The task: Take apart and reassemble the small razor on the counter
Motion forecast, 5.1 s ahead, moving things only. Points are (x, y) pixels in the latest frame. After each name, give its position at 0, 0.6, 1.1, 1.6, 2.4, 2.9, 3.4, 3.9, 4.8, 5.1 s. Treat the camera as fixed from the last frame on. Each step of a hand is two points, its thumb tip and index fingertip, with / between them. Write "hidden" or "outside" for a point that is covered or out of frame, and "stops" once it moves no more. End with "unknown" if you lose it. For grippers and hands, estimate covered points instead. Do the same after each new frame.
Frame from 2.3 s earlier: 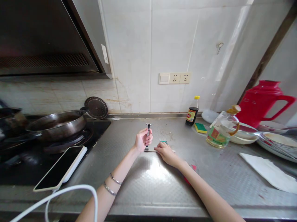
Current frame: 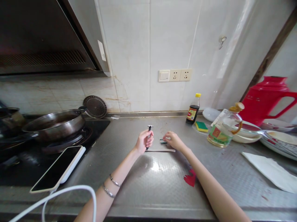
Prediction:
green razor blade cartridge: (162, 139) (158, 134) (156, 133) (155, 133) (156, 130) (157, 127) (155, 125) stops
left hand: (152, 132)/(152, 135) (156, 134)/(155, 133) (153, 132)/(151, 133) (152, 131)/(150, 132) (147, 127)/(151, 132) (150, 130)/(152, 131) (157, 135)/(157, 134) stops
right hand: (164, 139)/(163, 140) (161, 134)/(159, 135) (160, 135)/(158, 131) (160, 136)/(156, 133) (161, 131)/(159, 133) (161, 129)/(159, 131) (159, 126)/(157, 127) stops

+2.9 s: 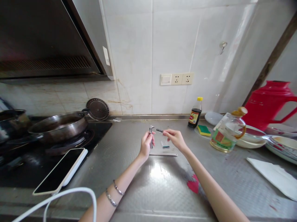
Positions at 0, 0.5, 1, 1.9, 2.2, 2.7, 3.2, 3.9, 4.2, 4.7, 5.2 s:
black and silver razor handle: (151, 136) (156, 138) (156, 139) (157, 139) (156, 139) (157, 140) (157, 140) (155, 140) (153, 138) (148, 136) (155, 139)
green razor blade cartridge: (160, 130) (157, 128) (156, 129) (157, 130) (156, 130) (156, 130) (156, 130) (155, 129) (152, 126) (147, 126) (153, 130)
left hand: (153, 134)/(155, 134) (160, 138)/(159, 138) (159, 139)/(159, 138) (159, 139)/(159, 139) (160, 139)/(160, 139) (160, 139)/(160, 139) (160, 139)/(160, 139) (159, 138)/(159, 138) (154, 134)/(155, 132) (148, 131)/(150, 127) (144, 135)/(144, 131)
right hand: (164, 133)/(162, 134) (161, 130)/(159, 131) (160, 130)/(158, 131) (161, 131)/(159, 132) (161, 131)/(159, 132) (160, 131)/(158, 133) (160, 130)/(158, 133) (160, 131)/(157, 131) (162, 130)/(160, 131) (150, 145)/(152, 151) (156, 145)/(158, 149)

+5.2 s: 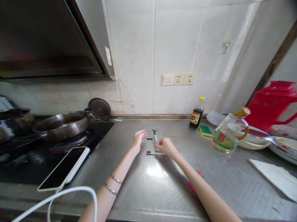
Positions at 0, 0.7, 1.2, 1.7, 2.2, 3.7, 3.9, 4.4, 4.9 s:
green razor blade cartridge: (149, 139) (149, 139) (149, 139) (151, 138) (151, 136) (161, 138) (167, 138) (168, 142) (167, 142)
left hand: (145, 134)/(146, 131) (143, 136)/(146, 133) (143, 139)/(144, 137) (148, 138)/(149, 138) (148, 137)/(149, 138) (158, 140)/(160, 135) (160, 141)/(161, 131) (168, 149)/(166, 135) (167, 148)/(167, 137)
right hand: (158, 145)/(159, 149) (159, 148)/(160, 150) (157, 144)/(161, 149) (167, 135)/(169, 141) (169, 135)/(170, 140) (165, 139)/(164, 140) (170, 139)/(169, 140) (173, 142)/(171, 143) (172, 143)/(170, 143)

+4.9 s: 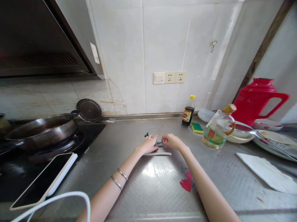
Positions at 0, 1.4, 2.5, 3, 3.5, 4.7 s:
black and silver razor handle: (148, 136) (148, 136) (151, 141) (184, 144) stops
white toothbrush with dark bristles: (156, 154) (156, 154) (156, 154) (155, 154) (155, 154) (174, 142)
green razor blade cartridge: (146, 134) hidden (150, 131) (179, 136) stops
left hand: (159, 149)/(159, 137) (154, 136)/(154, 133) (139, 154)/(141, 155) (159, 161)/(164, 160) (159, 156)/(161, 158) (169, 150)/(172, 148)
right hand: (164, 143)/(163, 143) (163, 139)/(162, 141) (155, 142)/(155, 141) (185, 144)/(185, 146) (184, 144)/(184, 147) (180, 151)/(181, 153)

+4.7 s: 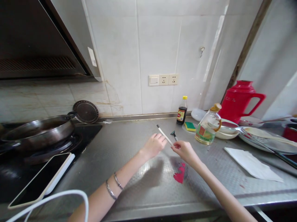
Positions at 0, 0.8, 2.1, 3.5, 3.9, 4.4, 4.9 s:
white toothbrush with dark bristles: (167, 138) (184, 142) (178, 142) stops
green razor blade cartridge: hidden (155, 142) (172, 151) (189, 139) stops
clear plastic case with spare blade: hidden (155, 142) (172, 151) (189, 140) stops
left hand: (163, 145)/(165, 143) (156, 147)/(154, 138) (171, 158)/(172, 140) (154, 151)/(155, 145) (143, 145)/(145, 140) (135, 144)/(135, 138) (135, 144)/(135, 140)
right hand: (173, 146)/(174, 149) (188, 148)/(189, 152) (177, 157)/(171, 147) (193, 144)/(186, 137) (180, 135)/(175, 131) (157, 142)/(157, 143) (158, 144)/(156, 141)

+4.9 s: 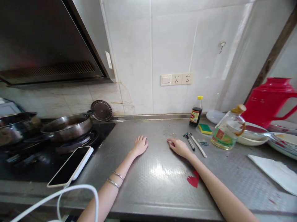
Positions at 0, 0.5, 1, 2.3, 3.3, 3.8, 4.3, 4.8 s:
black and silver razor handle: (190, 142) (190, 142) (191, 142) (163, 134) (150, 144) (150, 144) (149, 136) (149, 136)
white toothbrush with dark bristles: (198, 146) (198, 146) (198, 146) (198, 146) (198, 145) (197, 145) (169, 143) (162, 143)
green razor blade cartridge: (185, 134) (185, 134) (186, 134) (158, 126) (150, 136) (150, 136) hidden hidden
left hand: (147, 142)/(147, 138) (147, 142)/(147, 138) (147, 142)/(147, 138) (165, 133)/(162, 139) (150, 142)/(149, 144) (150, 138)/(147, 143) (164, 137)/(160, 145) (163, 141)/(160, 147)
right hand: (171, 144)/(168, 142) (173, 141)/(170, 139) (191, 142)/(193, 142) (164, 139)/(166, 140) (201, 147)/(203, 149) (198, 146)/(201, 150) (171, 146)/(174, 149) (163, 149)/(166, 151)

